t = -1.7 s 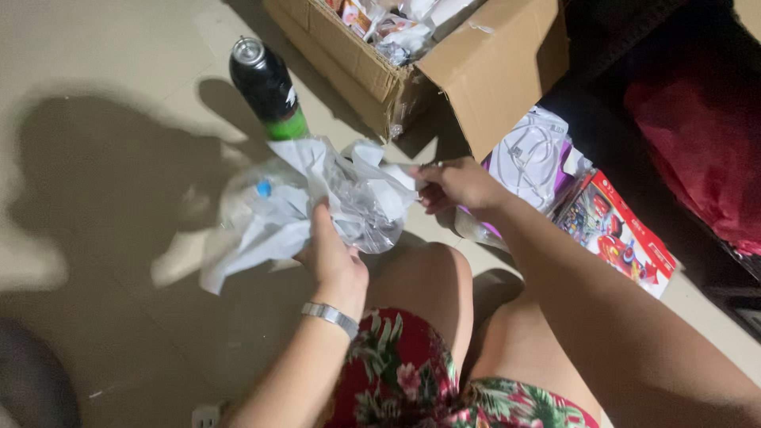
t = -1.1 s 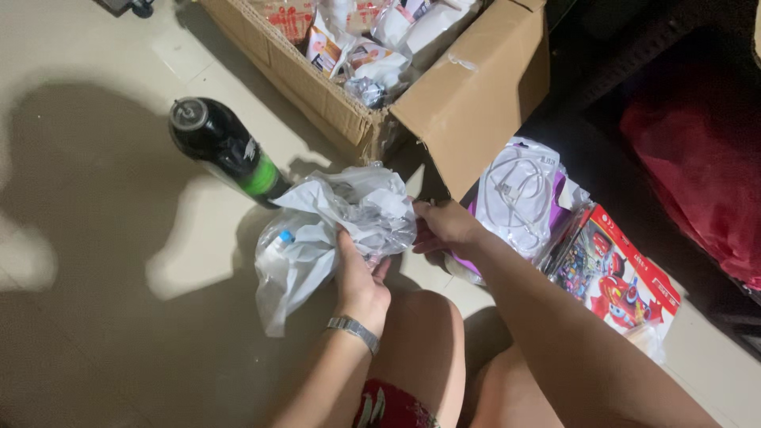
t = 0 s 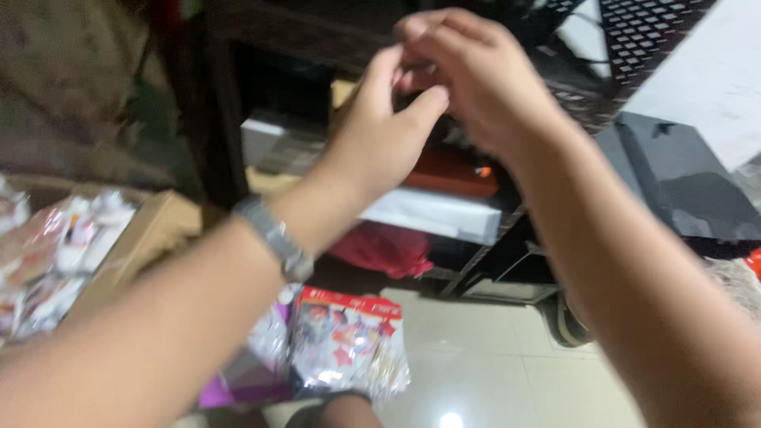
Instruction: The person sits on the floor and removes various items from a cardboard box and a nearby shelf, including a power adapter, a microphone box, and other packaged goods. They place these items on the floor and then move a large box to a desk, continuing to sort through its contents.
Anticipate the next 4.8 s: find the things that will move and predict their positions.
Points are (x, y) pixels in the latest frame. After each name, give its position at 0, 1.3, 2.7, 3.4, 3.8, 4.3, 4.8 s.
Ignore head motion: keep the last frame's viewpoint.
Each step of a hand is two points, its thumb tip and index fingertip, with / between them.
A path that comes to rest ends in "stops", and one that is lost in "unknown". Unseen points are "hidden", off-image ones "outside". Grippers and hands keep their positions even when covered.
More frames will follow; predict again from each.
black electric air pump with cord: hidden outside hidden (311, 334) (440, 373) (473, 422) outside
left hand: (440, 86)/(421, 41) (442, 78)/(418, 24) (88, 288)/(109, 284) (262, 370)/(234, 366) (384, 424)/(366, 394) outside/(432, 425) (428, 374)/(425, 375)
right hand: (423, 29)/(404, 33) (532, 37)/outside (621, 251)/(468, 153) (391, 270)/(363, 272) (477, 366)/(458, 354) outside (496, 422)/outside

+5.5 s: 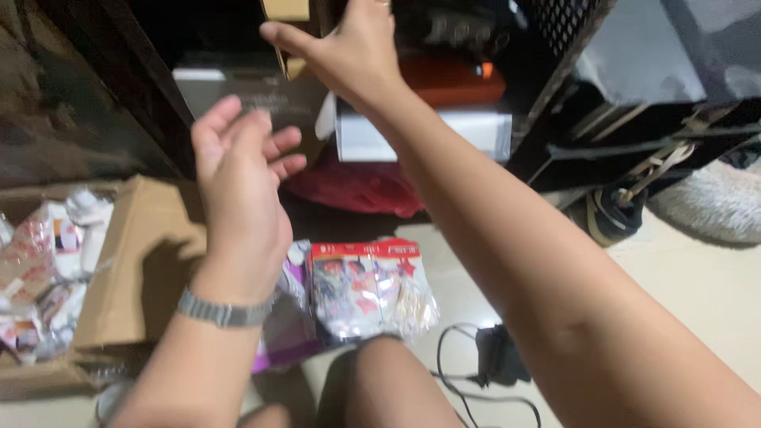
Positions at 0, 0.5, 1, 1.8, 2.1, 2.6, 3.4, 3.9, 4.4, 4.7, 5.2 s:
long brown hair straightener box: (289, 30) (318, 34) (381, 79) (516, 277) (516, 250) (532, 225) (542, 260) (568, 225) stops
white dynamic microphone box: (244, 101) (244, 101) (244, 101) (244, 101) (244, 101) (244, 101) (244, 101) (244, 101) (244, 101) (261, 101) (253, 93)
left hand: (256, 121)/(238, 104) (236, 141)/(221, 128) (259, 153)/(261, 149) (112, 285)/(241, 186) (259, 330)/(230, 205) (380, 286)/(327, 237) (438, 290)/(379, 224) (265, 170)/(247, 151) (138, 99)/(179, 123) (104, 81)/(147, 110) (120, 97)/(156, 125)
right hand: (268, 32)/outside (301, 34)/(335, 17) (435, 93)/(444, 65) outside/(683, 154) outside (577, 196)/(621, 144) (552, 230)/(605, 192) (461, 140)/(479, 109) (318, 83)/(338, 89) (318, 76)/(326, 94) (314, 63)/(309, 71)

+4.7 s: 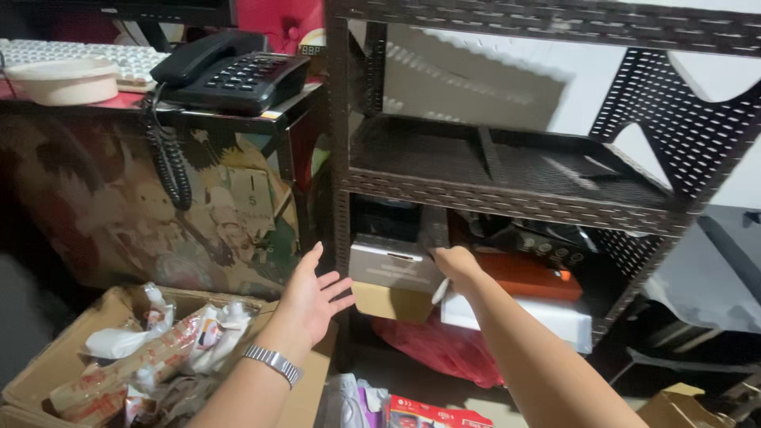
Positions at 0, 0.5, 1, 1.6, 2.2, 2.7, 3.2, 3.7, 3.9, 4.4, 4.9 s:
white dynamic microphone box: (395, 264) (396, 260) (412, 305) (397, 373) (370, 422) outside (369, 411) outside outside outside outside
black ribbed network switch: (388, 221) (388, 221) (388, 221) (388, 221) (388, 221) (388, 221) (398, 253) (405, 297) (426, 335) outside outside
left hand: (318, 245)/(319, 259) (315, 252)/(315, 268) (337, 280)/(356, 289) (345, 351)/(372, 356) outside/(327, 402) outside outside/(316, 416) outside outside outside/(368, 424) outside
right hand: (432, 249)/(434, 261) (435, 242)/(428, 245) (457, 285)/(451, 279) (465, 391)/(465, 362) (477, 285)/(474, 274) (433, 246)/(435, 264) (405, 231)/(405, 241) (444, 279)/(434, 279) (477, 327)/(458, 329) (532, 425)/(507, 411) outside

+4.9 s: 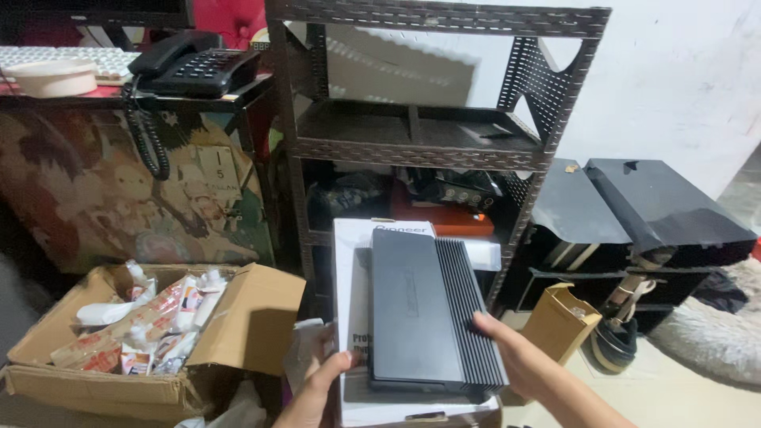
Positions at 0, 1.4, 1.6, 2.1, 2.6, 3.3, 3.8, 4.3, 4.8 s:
white dynamic microphone box: (404, 333) outside outside outside outside stops
black ribbed network switch: (433, 309) outside outside outside outside stops
black USB desktop microphone box: hidden hidden hidden hidden hidden hidden hidden (408, 239) outside
left hand: (347, 351)/(336, 325) (546, 418)/(504, 373) outside/(496, 389) outside/(492, 398) (480, 336)/(460, 326) (384, 226)/(377, 226) (376, 237)/(365, 240) (327, 260)/(311, 246) (283, 422)/(275, 396)
right hand: (476, 313)/(467, 328) outside outside outside (569, 343)/(597, 319) (456, 177)/(457, 192) (457, 191)/(465, 201) (471, 238)/(472, 230) (435, 399)/(430, 360)

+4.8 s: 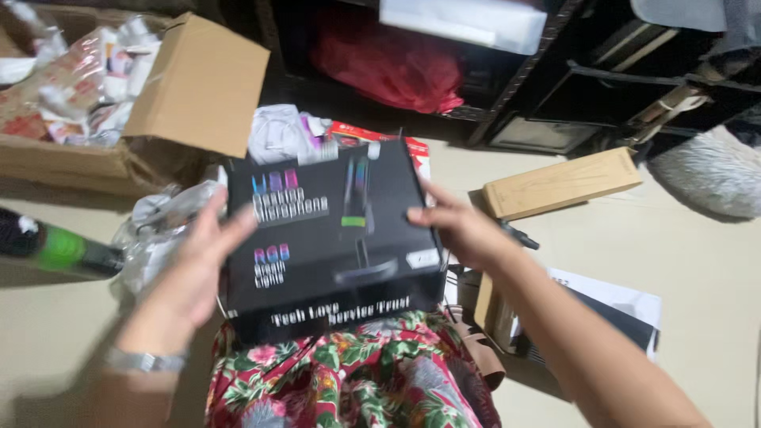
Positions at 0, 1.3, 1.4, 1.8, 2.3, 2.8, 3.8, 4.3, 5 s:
black USB desktop microphone box: (331, 238) (315, 282) (315, 283) (298, 300) (312, 281) (309, 295) (312, 314) (311, 317) (310, 334)
white cable in plastic pouch: (278, 133) (278, 133) (278, 133) (278, 133) (278, 133) (297, 136) (295, 338) (287, 356) (281, 414)
small clear bag of cotton swabs: (417, 190) (417, 190) (417, 190) (417, 190) (417, 190) (417, 190) (417, 190) (432, 191) (314, 283)
left hand: (241, 217)/(235, 191) (243, 294)/(241, 288) (242, 314)/(248, 299) (237, 311)/(240, 299) (304, 247)/(274, 215) (307, 250)/(275, 230) (325, 288)/(332, 279) (327, 310)/(336, 296) (341, 339)/(294, 246)
right hand: (413, 217)/(413, 179) (337, 123)/(343, 116) (322, 96)/(325, 87) (259, 230)/(267, 179) (300, 188)/(300, 169) (307, 168)/(341, 136) (370, 232)/(364, 225) (429, 201)/(429, 190) (333, 283)/(330, 275)

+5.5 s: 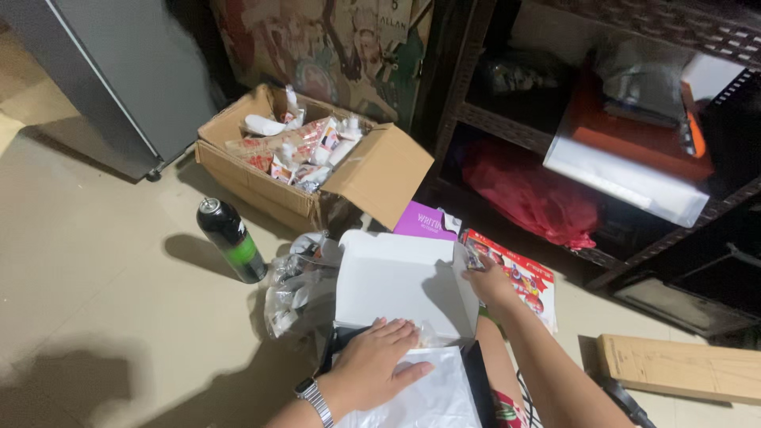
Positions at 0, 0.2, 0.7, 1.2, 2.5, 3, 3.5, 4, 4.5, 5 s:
black USB desktop microphone box: (404, 357) (409, 346) (404, 346) (453, 373) (417, 324) (416, 339) (427, 339) (423, 285) stops
small clear bag of cotton swabs: (427, 336) (427, 336) (418, 347) (467, 352) (426, 283) hidden hidden hidden hidden hidden
left hand: (427, 369)/(415, 332) (418, 360)/(412, 334) (417, 359)/(399, 364) (448, 359)/(444, 360) (365, 260)/(386, 271) (361, 280)/(372, 274) (373, 284)/(389, 278) (354, 241)/(371, 238) (386, 239)/(368, 226) (365, 230)/(356, 207)
right hand: (464, 272)/(485, 254) (481, 270)/(488, 256) (464, 306)/(472, 297) (558, 340)/(564, 326) (503, 280)/(476, 267) (487, 307)/(474, 296) (508, 306)/(484, 305) (511, 248)/(487, 251) (511, 234)/(520, 216) (509, 244)/(510, 240)

